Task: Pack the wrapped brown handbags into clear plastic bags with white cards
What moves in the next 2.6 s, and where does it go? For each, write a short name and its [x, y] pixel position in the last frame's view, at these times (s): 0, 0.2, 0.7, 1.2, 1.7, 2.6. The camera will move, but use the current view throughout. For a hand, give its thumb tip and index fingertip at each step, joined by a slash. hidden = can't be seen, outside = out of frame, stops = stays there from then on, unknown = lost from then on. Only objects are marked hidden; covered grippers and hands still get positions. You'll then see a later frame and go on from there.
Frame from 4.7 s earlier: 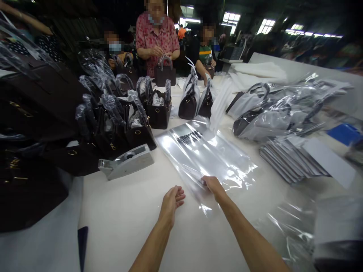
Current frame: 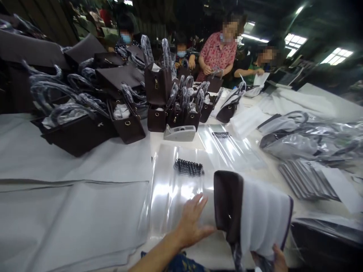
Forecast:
brown handbag wrapped in white foam: [254, 215] [250, 219] [242, 229] [258, 214] stops
clear plastic bag with black logo: [181, 189] [180, 188] [178, 179] [181, 176] [179, 174] [177, 173]
left hand: [212, 233]/[207, 201] [193, 240]/[198, 216] [191, 217]/[195, 208] [191, 209]/[191, 211] [174, 212]/[174, 216] [180, 210]/[177, 215]

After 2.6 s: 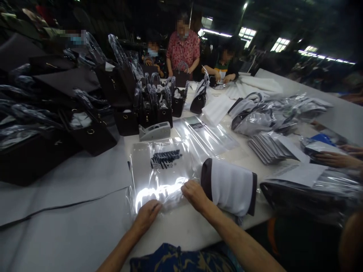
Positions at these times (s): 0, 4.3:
brown handbag wrapped in white foam: [229, 187] [196, 235]
left hand: [162, 206]/[160, 212] [181, 173]/[180, 175]
right hand: [184, 190]/[185, 193] [238, 255]/[233, 239]

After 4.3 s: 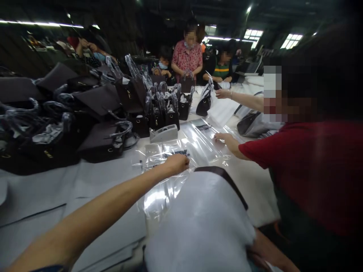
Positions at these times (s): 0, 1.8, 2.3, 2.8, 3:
brown handbag wrapped in white foam: [201, 223] [188, 191] [188, 192] [184, 196] [181, 187]
clear plastic bag with black logo: [167, 172] [179, 159] [180, 163] [178, 164] [177, 165]
left hand: [187, 166]/[185, 168] [156, 178]/[157, 181] [159, 166]/[160, 170] [151, 197]/[154, 198] [153, 175]/[145, 172]
right hand: [242, 243]/[238, 229] [207, 171]/[204, 170] unknown

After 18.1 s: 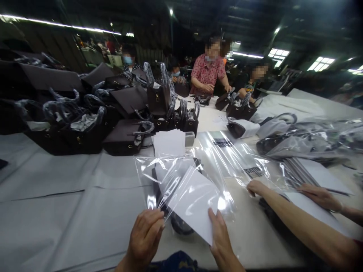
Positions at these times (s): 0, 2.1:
clear plastic bag with black logo: [179, 189] [169, 160]
white card: [196, 202] [171, 167]
small stack of white cards: [169, 143] [162, 135]
left hand: [162, 227]/[167, 225] [153, 177]/[151, 168]
right hand: [208, 208]/[208, 205] [168, 136]/[173, 136]

